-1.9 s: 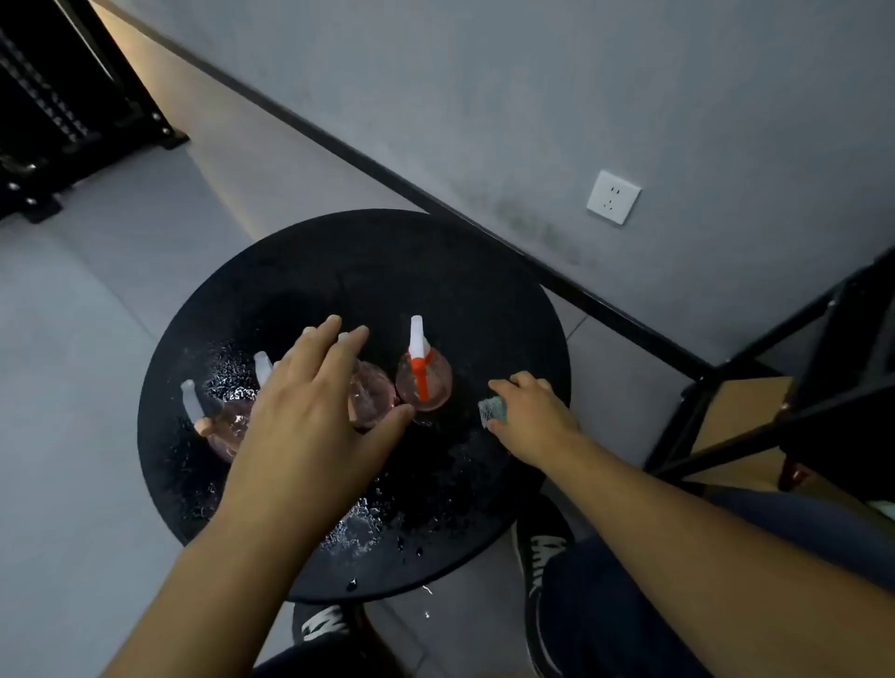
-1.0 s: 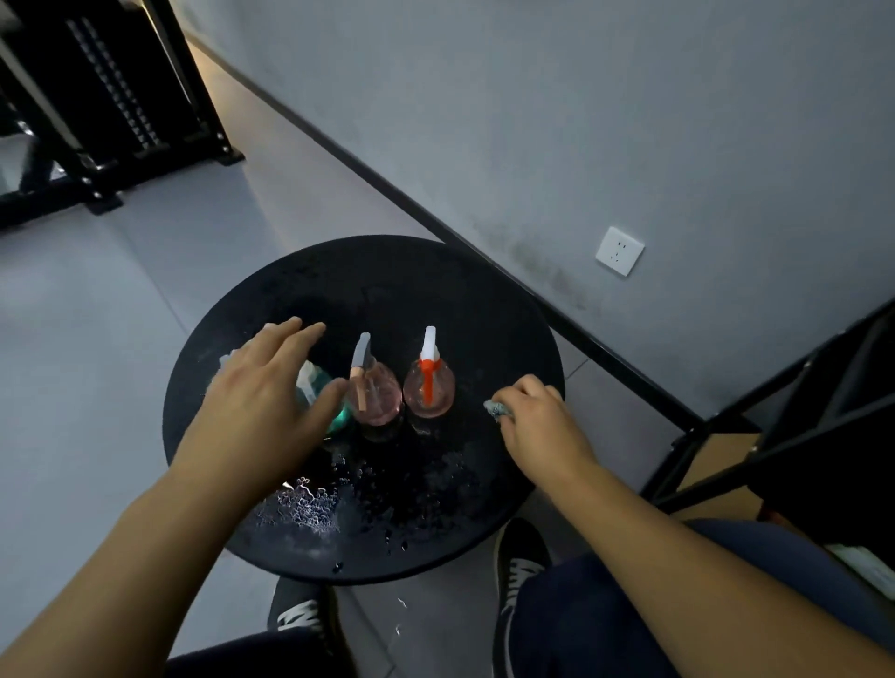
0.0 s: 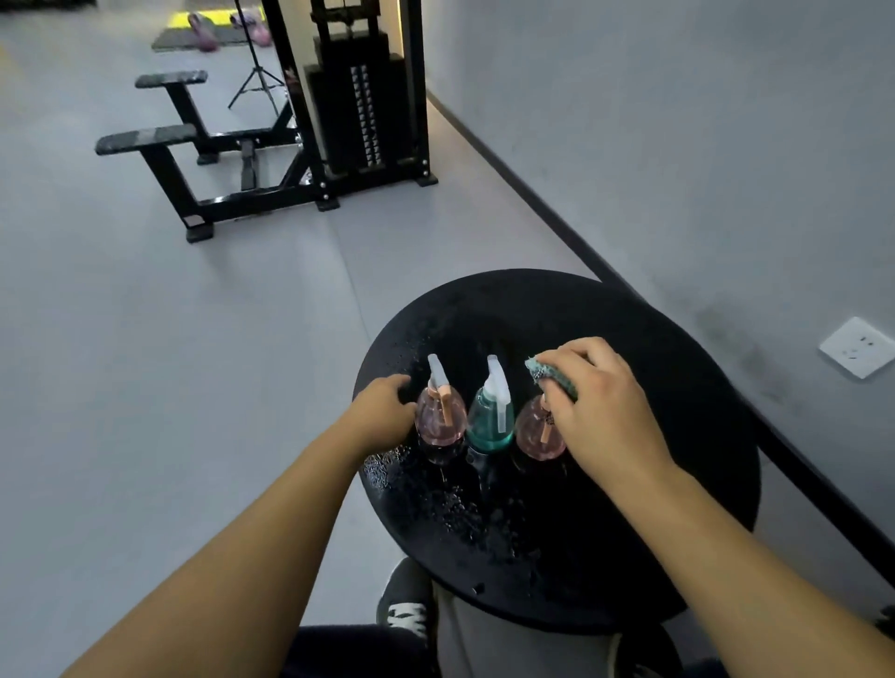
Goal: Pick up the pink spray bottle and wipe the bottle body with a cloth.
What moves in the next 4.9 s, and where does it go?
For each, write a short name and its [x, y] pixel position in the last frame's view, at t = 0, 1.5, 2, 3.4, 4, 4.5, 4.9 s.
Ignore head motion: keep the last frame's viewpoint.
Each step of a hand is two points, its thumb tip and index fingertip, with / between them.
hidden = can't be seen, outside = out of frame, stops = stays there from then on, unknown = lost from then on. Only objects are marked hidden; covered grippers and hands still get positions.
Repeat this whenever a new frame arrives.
pink spray bottle with grey and peach trigger: [441, 411] [405, 324] [513, 322] [540, 312] [550, 322] [565, 312] [562, 306]
teal cleaning cloth: [550, 375] [537, 345] [546, 307] [590, 319] [577, 314] [609, 319] [615, 317]
left hand: [414, 406]/[407, 375] [356, 272]/[380, 289] [480, 271]/[501, 293] [509, 266]/[525, 284] [522, 271]/[539, 289] [537, 275]/[552, 283] [523, 266]/[537, 283]
right hand: [547, 379]/[539, 358] [527, 348]/[521, 324] [549, 315]/[551, 298] [588, 324]/[578, 300] [584, 326]/[570, 301] [611, 316]/[599, 291] [616, 317]/[604, 292]

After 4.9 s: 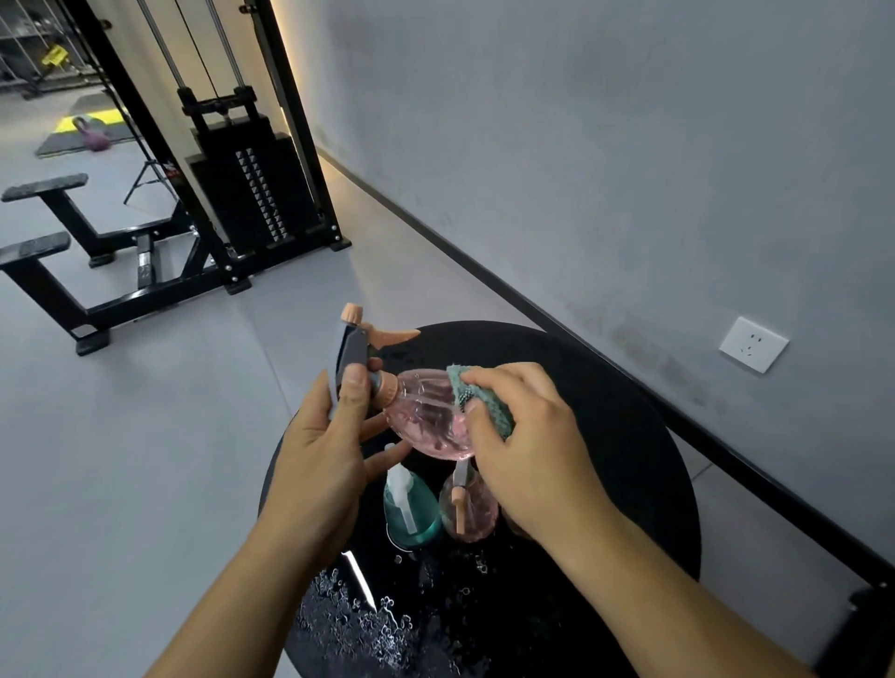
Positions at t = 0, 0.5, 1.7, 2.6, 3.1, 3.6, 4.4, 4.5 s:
pink spray bottle with grey and peach trigger: [414, 404] [404, 407] [397, 424] [391, 411] [399, 410] [411, 412] [416, 409] [407, 403]
teal cleaning cloth: [480, 398] [451, 402] [429, 407] [454, 398] [468, 403] [468, 404] [473, 401] [482, 400]
left hand: [358, 371]/[387, 380] [351, 364]/[382, 377] [361, 367]/[389, 391] [329, 365]/[360, 388] [334, 365]/[367, 380] [355, 368]/[384, 379] [359, 365]/[388, 379] [346, 362]/[376, 374]
right hand: [480, 399]/[464, 372] [456, 416]/[437, 390] [440, 434]/[416, 406] [464, 418]/[446, 385] [472, 415]/[456, 384] [469, 409]/[455, 378] [473, 409]/[456, 377] [481, 402]/[466, 370]

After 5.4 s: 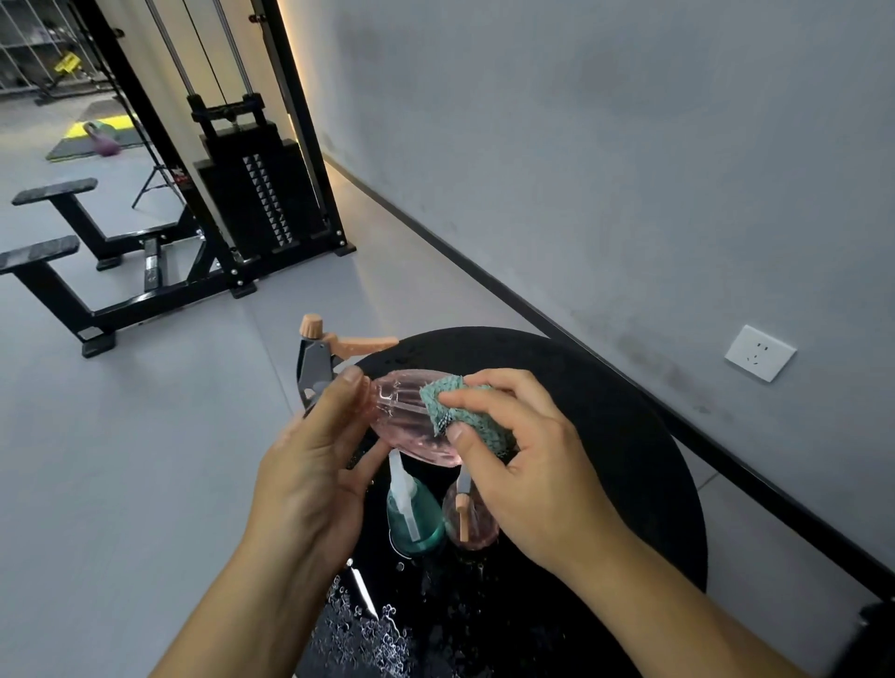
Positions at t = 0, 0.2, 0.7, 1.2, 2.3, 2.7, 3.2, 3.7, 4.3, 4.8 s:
pink spray bottle with grey and peach trigger: [396, 408] [396, 410] [402, 415] [420, 419] [416, 419] [414, 414] [420, 415] [424, 416] [430, 425] [430, 422]
teal cleaning cloth: [463, 411] [464, 414] [474, 416] [468, 404] [459, 402] [464, 408] [473, 410] [495, 412] [462, 414] [477, 414]
left hand: [366, 378]/[365, 379] [364, 375]/[364, 380] [365, 385]/[385, 383] [385, 395]/[403, 399] [376, 385]/[398, 386] [370, 384]/[393, 389] [380, 388]/[395, 383] [386, 392]/[400, 386] [399, 396]/[415, 391] [406, 392]/[415, 392]
right hand: [461, 428]/[443, 398] [460, 426]/[445, 398] [473, 425]/[456, 399] [475, 418]/[451, 395] [465, 426]/[440, 400] [470, 424]/[447, 398] [475, 421]/[456, 397] [491, 411]/[474, 390] [465, 429]/[442, 404] [476, 417]/[456, 391]

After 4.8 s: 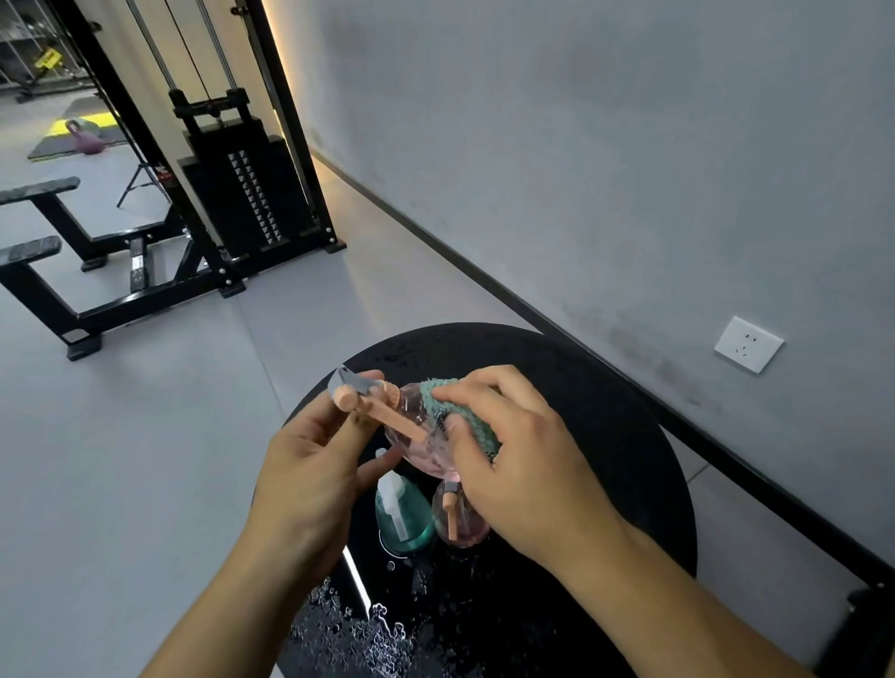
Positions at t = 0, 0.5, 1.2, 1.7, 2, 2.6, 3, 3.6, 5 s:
pink spray bottle with grey and peach trigger: [410, 422] [406, 416] [395, 414] [392, 409] [397, 413] [397, 408] [396, 405] [397, 399] [417, 412]
teal cleaning cloth: [459, 412] [471, 408] [445, 402] [472, 409] [471, 411] [468, 404] [481, 399] [488, 394] [464, 406]
left hand: [384, 392]/[395, 391] [365, 391]/[379, 385] [345, 381]/[368, 383] [339, 379]/[360, 383] [343, 379]/[362, 382] [354, 380]/[373, 382] [344, 378]/[364, 381] [340, 363]/[373, 380] [369, 384]/[387, 390]
right hand: [458, 416]/[437, 389] [471, 412]/[451, 386] [459, 424]/[430, 394] [473, 414]/[450, 389] [473, 415]/[450, 390] [472, 411]/[446, 386] [481, 404]/[458, 387] [481, 403]/[460, 381] [465, 417]/[443, 387]

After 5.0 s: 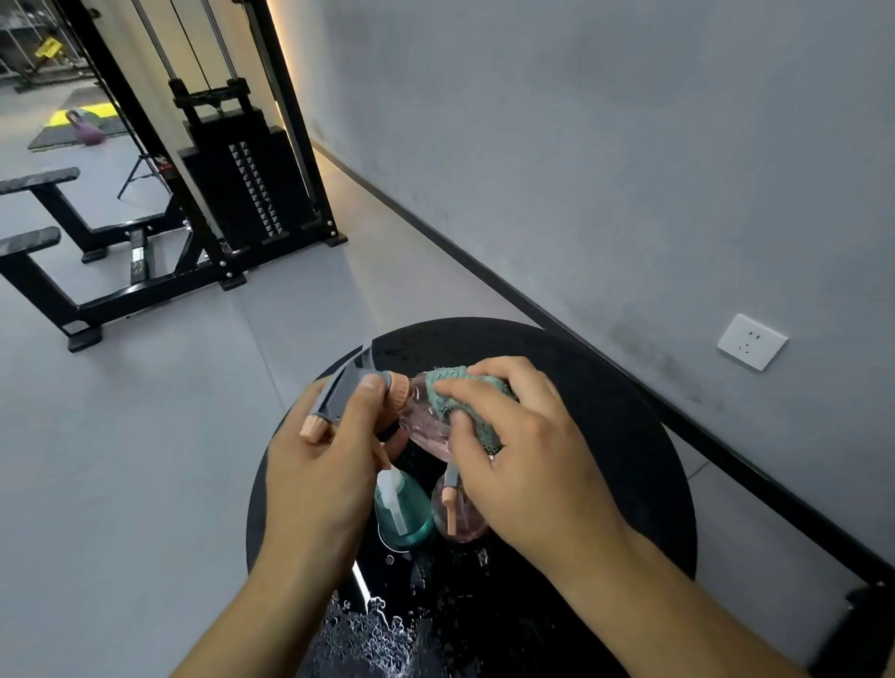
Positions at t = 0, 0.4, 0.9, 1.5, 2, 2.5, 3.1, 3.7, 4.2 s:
teal cleaning cloth: [464, 400] [469, 401] [485, 402] [450, 397] [457, 406] [482, 404] [464, 406] [476, 404] [483, 401]
left hand: [368, 377]/[386, 384] [377, 383]/[396, 395] [359, 369]/[380, 390] [350, 373]/[370, 380] [354, 375]/[368, 391] [358, 375]/[376, 375] [346, 376]/[364, 381] [329, 371]/[349, 374] [331, 369]/[355, 371]
right hand: [465, 411]/[443, 380] [468, 410]/[449, 380] [482, 404]/[466, 379] [454, 419]/[433, 386] [459, 421]/[439, 385] [476, 402]/[460, 368] [459, 425]/[443, 382] [468, 414]/[456, 375] [475, 412]/[463, 375]

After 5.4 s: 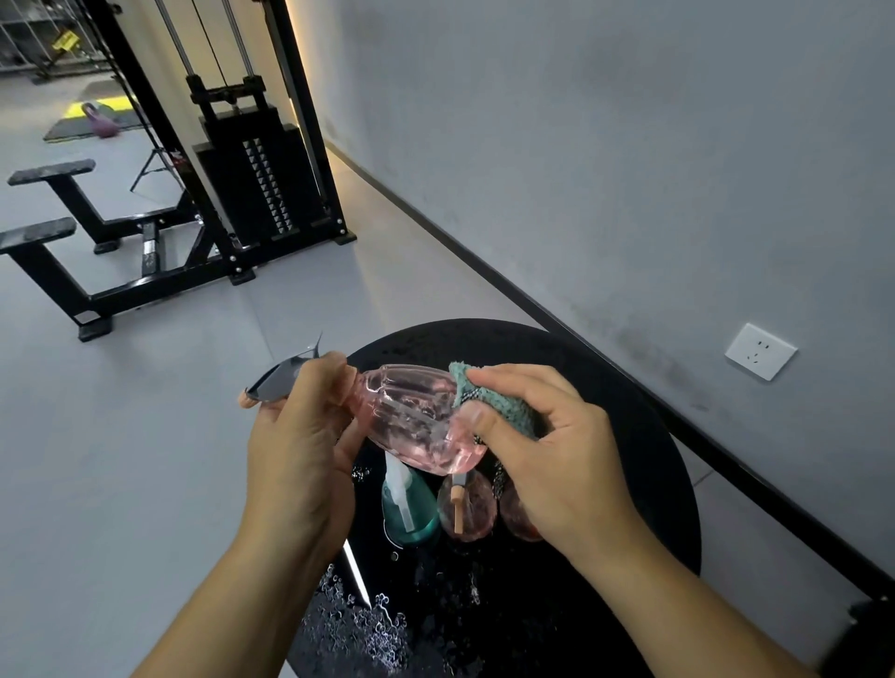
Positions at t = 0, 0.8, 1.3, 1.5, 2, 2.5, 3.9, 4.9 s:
pink spray bottle with grey and peach trigger: [397, 410] [407, 404] [421, 415] [419, 424] [413, 433] [402, 417] [399, 397] [416, 408]
teal cleaning cloth: [489, 397] [496, 404] [494, 407] [464, 420] [461, 425] [466, 426] [498, 399] [487, 408]
left hand: [346, 356]/[334, 369] [360, 362]/[355, 370] [380, 369]/[366, 371] [391, 380]/[370, 375] [389, 383]/[373, 386] [360, 372]/[356, 377] [338, 352]/[330, 353] [367, 372]/[382, 378]
right hand: [471, 413]/[469, 377] [479, 421]/[482, 394] [480, 415]/[471, 384] [471, 433]/[443, 392] [458, 439]/[448, 406] [464, 444]/[452, 413] [486, 408]/[485, 377] [483, 419]/[472, 384]

